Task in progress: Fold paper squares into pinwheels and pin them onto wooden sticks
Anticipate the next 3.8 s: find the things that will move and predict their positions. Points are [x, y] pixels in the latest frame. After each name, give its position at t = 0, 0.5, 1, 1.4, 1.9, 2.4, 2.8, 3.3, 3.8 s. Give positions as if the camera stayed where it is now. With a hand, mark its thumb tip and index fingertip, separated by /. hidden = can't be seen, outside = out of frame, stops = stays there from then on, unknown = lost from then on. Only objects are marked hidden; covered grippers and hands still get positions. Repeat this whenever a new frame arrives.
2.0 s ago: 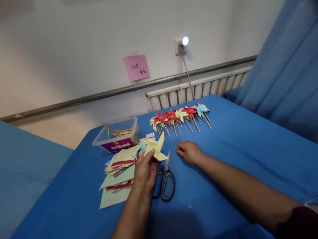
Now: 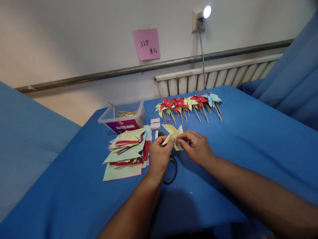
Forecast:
yellow paper pinwheel: [174, 136] [174, 136] [174, 135] [175, 135] [176, 135] [177, 138] [177, 138] [178, 137] [184, 128]
left hand: [175, 139]/[173, 140] [175, 139]/[173, 140] [175, 139]/[173, 140] [174, 141]/[174, 139] [175, 141]/[174, 141] [178, 142]/[177, 143] [179, 141]/[176, 142] [179, 140]/[174, 140] [173, 138]/[167, 133]
right hand: [179, 140]/[177, 141] [179, 140]/[177, 141] [179, 139]/[177, 140] [178, 140]/[177, 141] [179, 139]/[178, 129] [178, 141]/[180, 141] [178, 139]/[180, 140] [177, 139]/[179, 141] [185, 131]/[185, 132]

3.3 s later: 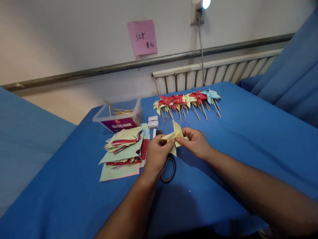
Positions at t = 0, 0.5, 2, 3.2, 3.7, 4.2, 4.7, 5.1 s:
yellow paper pinwheel: [176, 136] [182, 127] [174, 138] [178, 144] [175, 148] [176, 145] [177, 142] [164, 131]
wooden stick: hidden hidden hidden hidden hidden hidden [136, 85] [184, 116]
left hand: [178, 139]/[172, 139] [171, 137]/[165, 132] [176, 138]/[175, 137] [179, 144]/[174, 148] [181, 147]/[174, 151] [181, 146]/[173, 150] [176, 143]/[169, 149] [166, 133]/[163, 129]
right hand: [176, 138]/[178, 140] [183, 130]/[183, 131] [175, 136]/[176, 135] [190, 115]/[193, 115] unknown

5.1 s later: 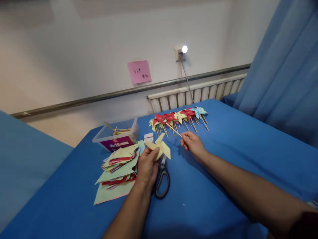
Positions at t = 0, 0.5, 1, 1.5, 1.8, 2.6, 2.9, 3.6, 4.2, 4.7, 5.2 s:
yellow paper pinwheel: [160, 147] [150, 145] [153, 146] [163, 150] [160, 148] [167, 150] stops
wooden stick: [176, 132] [168, 155] [172, 157] [181, 166] [178, 160] [179, 170] [180, 173] [182, 171] [182, 171] [182, 170] [180, 173]
left hand: [161, 148]/[158, 145] [151, 147]/[149, 140] [155, 147]/[152, 142] [164, 151]/[162, 147] [161, 149]/[159, 147] [168, 153]/[166, 151] [168, 153]/[165, 150] [169, 153]/[165, 150] stops
right hand: [181, 136]/[181, 138] [170, 160]/[166, 160] [172, 159]/[168, 161] [171, 153]/[172, 158] [172, 150]/[171, 153] [168, 156]/[172, 159] [168, 157]/[171, 161] stops

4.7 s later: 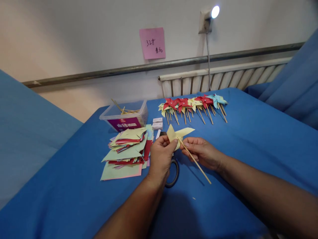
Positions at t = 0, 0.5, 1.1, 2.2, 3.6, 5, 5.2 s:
wooden stick: [195, 161] [191, 163] [188, 165] [187, 164] [191, 156] stops
left hand: [181, 140]/[175, 138] [179, 140]/[175, 139] [178, 140]/[174, 138] [181, 141]/[175, 140] [180, 140]/[175, 135] [175, 135]/[174, 133] [178, 136]/[177, 136]

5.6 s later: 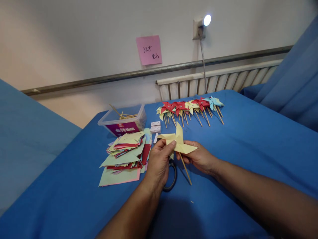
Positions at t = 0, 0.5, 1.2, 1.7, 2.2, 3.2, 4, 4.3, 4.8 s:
yellow paper pinwheel: [178, 142] [180, 145] [180, 145] [180, 144] [180, 144] [181, 146] [183, 149] stops
wooden stick: [184, 165] [176, 170] [179, 171] [178, 170] [179, 170] [181, 172] [175, 174] stops
left hand: [176, 142]/[174, 143] [182, 145]/[177, 146] [182, 145]/[177, 144] [182, 145]/[178, 145] [182, 146]/[179, 145] [180, 145]/[180, 143] [183, 147]/[183, 145] stops
right hand: [177, 148]/[176, 153] [181, 144]/[179, 142] [180, 145]/[179, 141] [179, 145]/[180, 140] [180, 145]/[180, 141] [185, 138]/[185, 142] stops

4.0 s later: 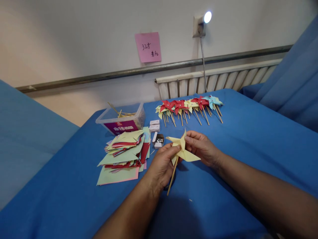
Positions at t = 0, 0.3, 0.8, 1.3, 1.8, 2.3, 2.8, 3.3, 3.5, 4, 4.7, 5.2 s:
yellow paper pinwheel: [181, 148] [182, 148] [182, 148] [182, 147] [183, 148] [184, 149] [185, 150] [185, 149] [184, 149] [174, 144] stops
left hand: [182, 146]/[181, 144] [182, 146]/[181, 145] [184, 146]/[182, 145] [182, 146]/[182, 143] [183, 147]/[184, 145] [184, 148]/[185, 145] [186, 150]/[186, 145] [186, 149]/[185, 144] [186, 149]/[186, 145] [175, 142]/[172, 139] stops
right hand: [185, 138]/[184, 140] [185, 138]/[183, 139] [184, 138]/[183, 141] [182, 144]/[181, 139] [184, 141]/[183, 141] [188, 136]/[184, 141] [185, 136]/[186, 143] [189, 130]/[185, 137] [187, 132]/[186, 138] [175, 154]/[177, 144] [176, 150]/[178, 145] [177, 149]/[179, 142]

